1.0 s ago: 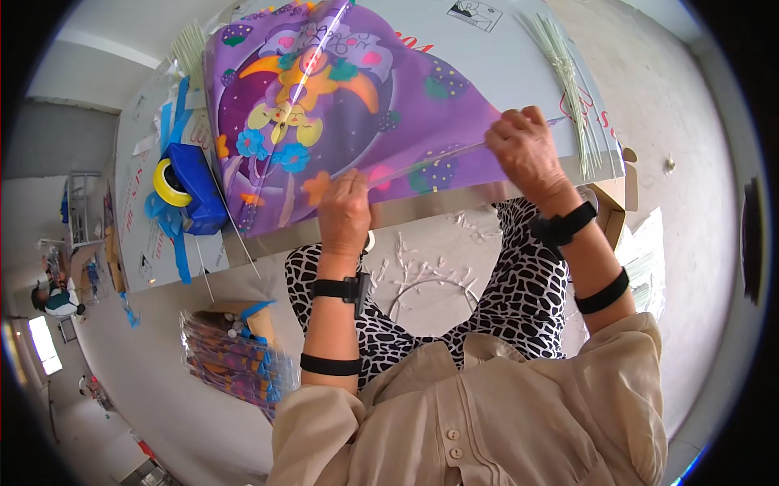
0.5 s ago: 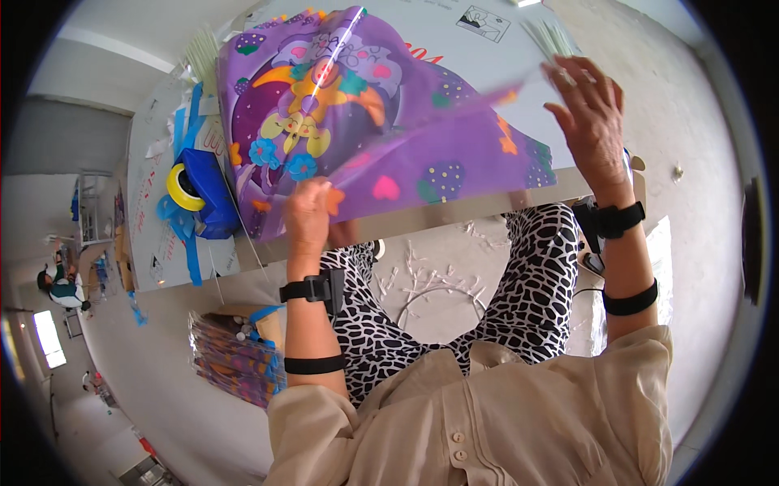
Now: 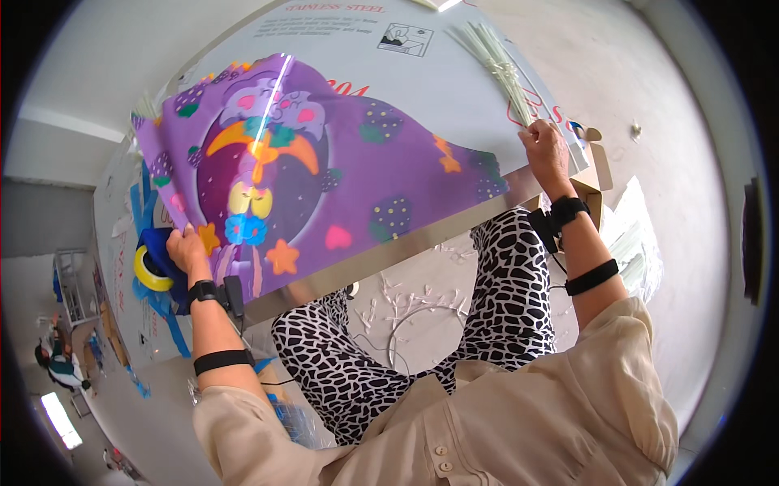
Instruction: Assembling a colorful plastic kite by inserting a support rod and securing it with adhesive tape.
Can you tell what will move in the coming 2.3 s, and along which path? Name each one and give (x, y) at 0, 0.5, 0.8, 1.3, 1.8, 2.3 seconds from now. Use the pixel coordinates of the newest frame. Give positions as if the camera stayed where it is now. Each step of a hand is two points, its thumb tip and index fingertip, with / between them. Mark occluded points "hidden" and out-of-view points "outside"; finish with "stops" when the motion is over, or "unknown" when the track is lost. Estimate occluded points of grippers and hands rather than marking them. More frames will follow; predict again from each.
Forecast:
purple printed plastic kite sheet: (195, 164) (205, 168) (209, 188) stops
thin white support rod: hidden (483, 79) (421, 108) (374, 192) (376, 216) (378, 224)
left hand: (189, 223)/(188, 233) (197, 226)/(178, 216) (361, 227)/(360, 222) (304, 257)/(304, 254) (291, 257)/(293, 253) (293, 255)/(294, 255)
right hand: (523, 136)/(531, 133) (508, 134)/(507, 134) (433, 197)/(433, 197) (407, 247)/(405, 243) (398, 207)/(395, 202) (396, 220)/(395, 215)

